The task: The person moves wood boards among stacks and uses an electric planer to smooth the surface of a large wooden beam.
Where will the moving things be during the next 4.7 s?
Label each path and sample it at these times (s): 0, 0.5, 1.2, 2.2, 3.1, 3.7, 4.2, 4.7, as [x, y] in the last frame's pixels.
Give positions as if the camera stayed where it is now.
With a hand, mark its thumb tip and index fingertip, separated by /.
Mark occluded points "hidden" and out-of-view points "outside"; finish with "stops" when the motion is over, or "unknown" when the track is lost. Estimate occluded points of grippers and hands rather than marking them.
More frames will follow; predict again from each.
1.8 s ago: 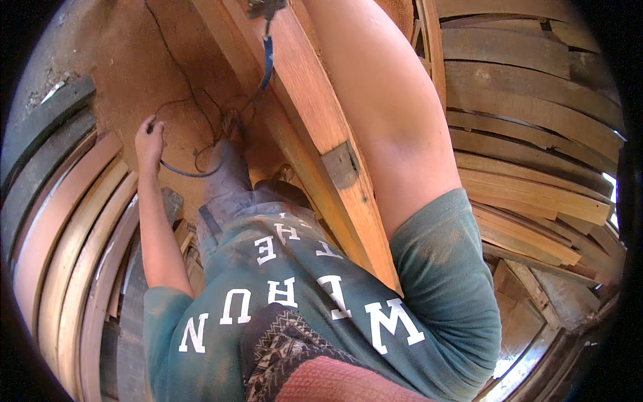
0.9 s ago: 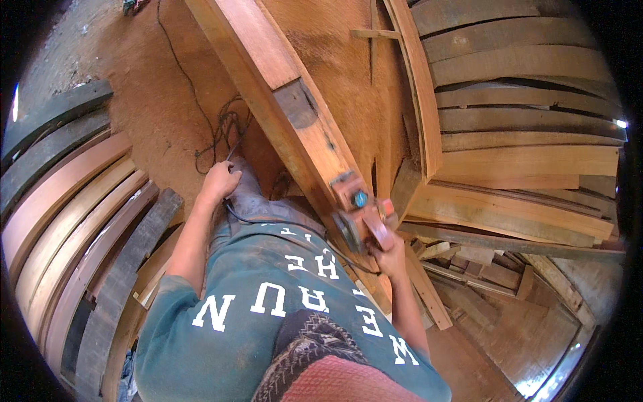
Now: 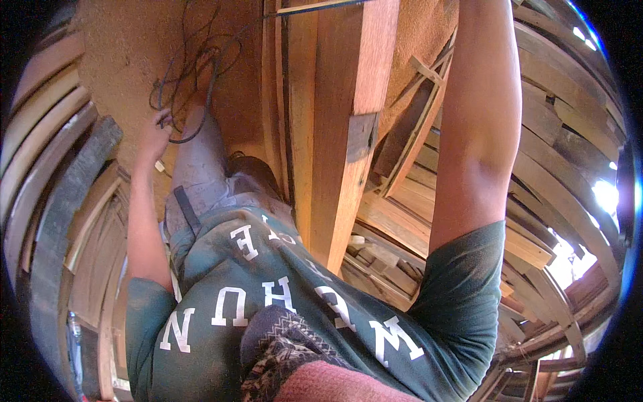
electric hand planer: [370, 168] [358, 208] [368, 203] outside [336, 254] [366, 198] [342, 269] [337, 282]
black power cord: [189, 139] [264, 197] [257, 221] [223, 144] [248, 243] [228, 222] [257, 260] [266, 282]
left hand: [167, 130]/[168, 111] [219, 186]/[223, 168] [219, 181]/[223, 165] [196, 94]/[200, 80] [237, 200]/[234, 186] [201, 203]/[196, 190] [232, 242]/[227, 231] [252, 257]/[248, 247]

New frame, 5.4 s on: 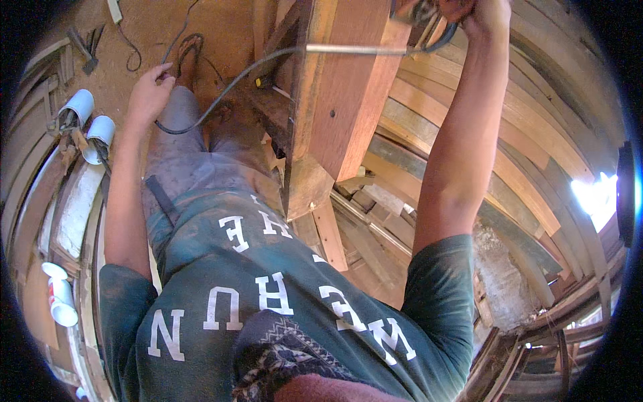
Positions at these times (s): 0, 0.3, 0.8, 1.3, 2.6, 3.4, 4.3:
electric hand planer: [427, 10] [392, 97] [355, 164] [426, 28] [391, 65] outside [378, 84]
black power cord: [216, 103] [222, 144] [231, 175] [238, 140] [202, 132] [248, 2] [215, 83]
left hand: [170, 77]/[168, 63] [180, 108]/[176, 93] [198, 117]/[193, 100] [192, 103]/[189, 89] [180, 47]/[171, 30] outside outside
right hand: outside [398, 121]/[412, 84] [358, 198]/[369, 169] outside [390, 95]/[394, 73] outside [379, 118]/[384, 98]

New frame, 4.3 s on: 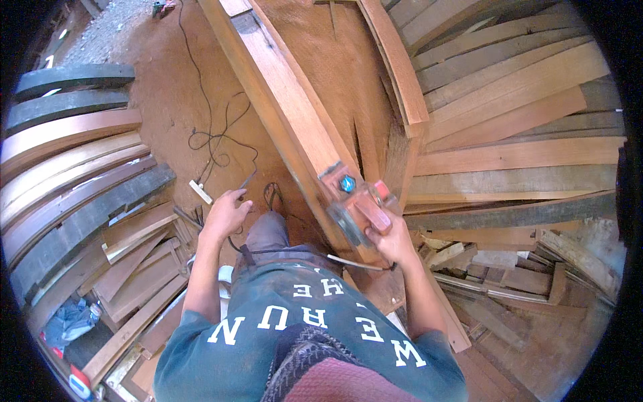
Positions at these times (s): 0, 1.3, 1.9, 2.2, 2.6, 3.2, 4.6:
electric hand planer: [357, 208] [354, 198] [375, 248] [325, 141] [367, 230] [367, 236] [317, 102]
black power cord: [266, 251] [304, 250] [311, 286] [289, 265] [298, 282] [287, 274] [207, 329]
left hand: [249, 204]/[243, 192] [284, 233]/[277, 219] [287, 237]/[280, 224] [266, 229]/[256, 218] [284, 235]/[276, 222] [265, 224]/[257, 212] [254, 244]/[251, 239]
right hand: [368, 231]/[369, 213] [361, 214]/[360, 195] [384, 269]/[387, 254] [325, 152]/[326, 136] [370, 252]/[374, 235] [376, 259]/[378, 249] [328, 99]/[316, 82]

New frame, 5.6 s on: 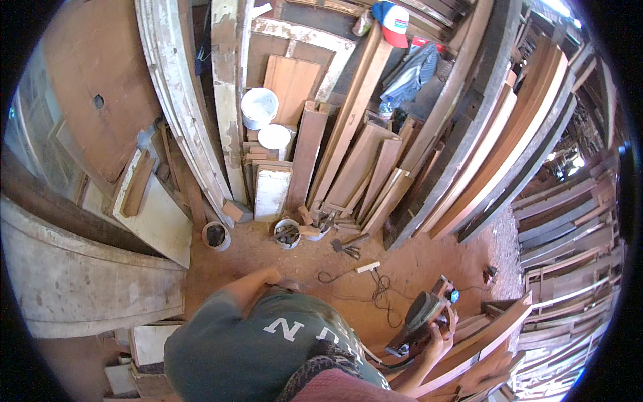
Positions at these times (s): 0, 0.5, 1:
electric hand planer: [427, 314] [404, 275] [392, 265]
left hand: [276, 286]/[274, 285] [259, 294]/[256, 295] [263, 301]/[255, 305]
right hand: [433, 325]/[448, 309] [415, 289]/[426, 270] [404, 275]/[413, 254]

